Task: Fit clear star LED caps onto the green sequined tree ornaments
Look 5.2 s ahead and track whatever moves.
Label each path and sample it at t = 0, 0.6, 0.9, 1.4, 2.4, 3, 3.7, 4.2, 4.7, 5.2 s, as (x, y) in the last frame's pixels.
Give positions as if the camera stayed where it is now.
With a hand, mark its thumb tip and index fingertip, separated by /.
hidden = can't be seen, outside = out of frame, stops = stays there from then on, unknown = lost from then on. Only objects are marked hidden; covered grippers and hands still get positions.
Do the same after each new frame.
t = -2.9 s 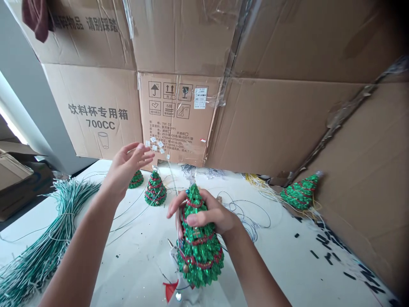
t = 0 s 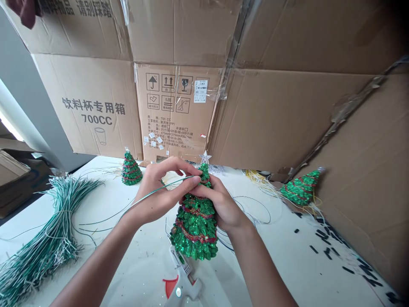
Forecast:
green sequined tree ornament with clear star: (197, 218) (196, 223) (196, 223) (197, 226) (197, 225) (196, 225) (196, 225) stops
thin green and white LED wire: (163, 188) (154, 176) (155, 176) (154, 176) (149, 172) (152, 175) (149, 174) (133, 187) (143, 174) (147, 169)
left hand: (199, 178)/(197, 178) (193, 170)/(191, 173) (193, 172)/(192, 175) (192, 171)/(191, 174) (191, 170)/(181, 177) (190, 164)/(181, 179) (190, 168)/(179, 174) (187, 180)/(181, 182) (185, 170)/(181, 173) (192, 171)/(186, 172)
right hand: (185, 187)/(185, 178) (180, 194)/(182, 186) (180, 191)/(181, 185) (181, 193)/(182, 193) (179, 193)/(182, 189) (181, 191)/(183, 189) (178, 193)/(181, 188) (178, 194)/(180, 190) (174, 202)/(177, 195) (174, 198)/(178, 194)

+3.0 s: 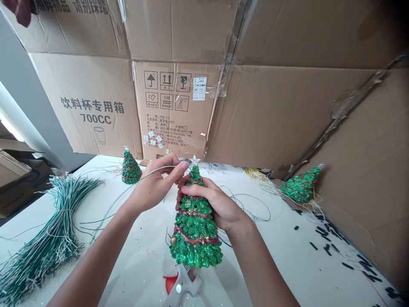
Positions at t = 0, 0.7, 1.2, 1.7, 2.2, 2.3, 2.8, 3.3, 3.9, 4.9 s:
thin green and white LED wire: (150, 173) (147, 172) (131, 185) (141, 172) (146, 167) (146, 168) (148, 190) (147, 176) (157, 196) (175, 164)
left hand: (188, 162)/(179, 177) (188, 166)/(177, 172) (186, 177)/(180, 180) (183, 168)/(179, 170) (190, 169)/(185, 169) (188, 168)/(184, 168) (191, 174)/(189, 177) (190, 169)/(186, 175) (193, 177)/(194, 178) (191, 165)/(189, 173)
right hand: (179, 188)/(182, 186) (177, 190)/(180, 186) (176, 192)/(178, 188) (172, 199)/(175, 193) (172, 195)/(177, 192) (173, 196)/(177, 191) (174, 193)/(178, 187) (177, 187)/(179, 186) (179, 186)/(180, 185) (187, 172)/(184, 179)

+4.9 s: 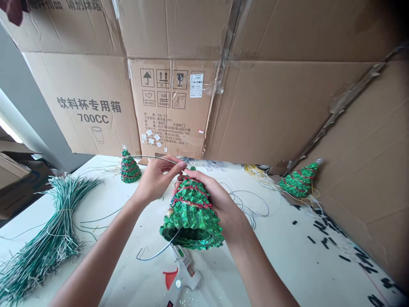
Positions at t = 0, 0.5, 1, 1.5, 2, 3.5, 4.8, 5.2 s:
green sequined tree ornament with clear star: (192, 211) (197, 198) (203, 190) (209, 181) (212, 180) (216, 178) (228, 176) (222, 179)
thin green and white LED wire: (173, 162) (186, 204) (206, 148) (221, 142) (232, 138) (241, 136) (212, 180) (248, 136)
left hand: (188, 163)/(186, 171) (184, 160)/(181, 163) (205, 196)/(199, 205) (189, 188)/(195, 195) (194, 188)/(200, 191) (202, 189)/(214, 177) (204, 183)/(205, 188) (209, 188)/(212, 194)
right hand: (183, 169)/(181, 177) (197, 162)/(200, 173) unknown

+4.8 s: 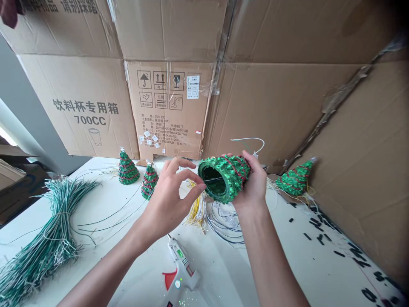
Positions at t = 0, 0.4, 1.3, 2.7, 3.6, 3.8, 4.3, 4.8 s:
green sequined tree ornament with clear star: (226, 176) (219, 179) (211, 180) (232, 175) (234, 174) (232, 174) (240, 174) (211, 195)
thin green and white LED wire: (210, 180) (243, 137) (236, 135) (211, 183) (207, 184) (204, 187) (283, 146) hidden
left hand: (201, 183)/(202, 188) (207, 188)/(210, 193) (191, 185)/(200, 189) (195, 190)/(204, 189) (178, 197)/(184, 204) (174, 204)/(180, 210) (181, 186)/(181, 189) (189, 168)/(194, 167)

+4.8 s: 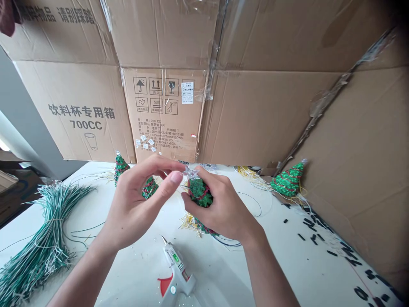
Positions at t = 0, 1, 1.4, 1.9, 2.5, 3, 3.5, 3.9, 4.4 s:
green sequined tree ornament with clear star: (202, 198) (202, 212) (204, 210) (207, 210) (203, 214) (202, 215) (202, 215) (203, 209) (199, 216)
left hand: (179, 172)/(185, 171) (188, 171)/(184, 178) (190, 170)/(185, 177) (198, 174)/(191, 182) (194, 176)/(190, 174) (189, 172)/(185, 173) (192, 172)/(188, 173) (192, 174)/(189, 172) (194, 178)/(195, 177)
right hand: (185, 195)/(195, 194) (184, 208)/(178, 197) (186, 207)/(180, 196) (190, 205)/(174, 185) (184, 203)/(184, 199) (184, 205)/(181, 198) (184, 204)/(182, 198) (181, 198)/(191, 189) (179, 203)/(184, 188)

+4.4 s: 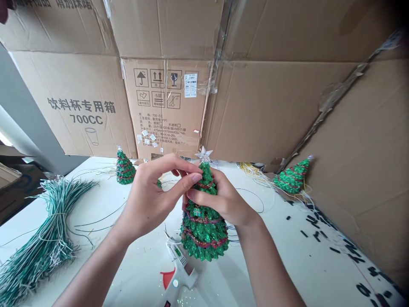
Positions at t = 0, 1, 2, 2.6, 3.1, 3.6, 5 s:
green sequined tree ornament with clear star: (204, 213) (239, 180) (221, 187) (209, 200) (208, 214) (204, 217) (193, 197)
left hand: (200, 174)/(200, 173) (206, 196)/(201, 188) (186, 163)/(180, 166) (201, 172)/(201, 164) (196, 171)/(197, 175) (194, 170)/(187, 180) (188, 165)/(184, 176)
right hand: (183, 200)/(188, 184) (255, 147)/(255, 155) (224, 155)/(231, 158) (190, 185)/(200, 178) (188, 208)/(191, 204) (184, 211)/(186, 205) (181, 191)/(178, 184)

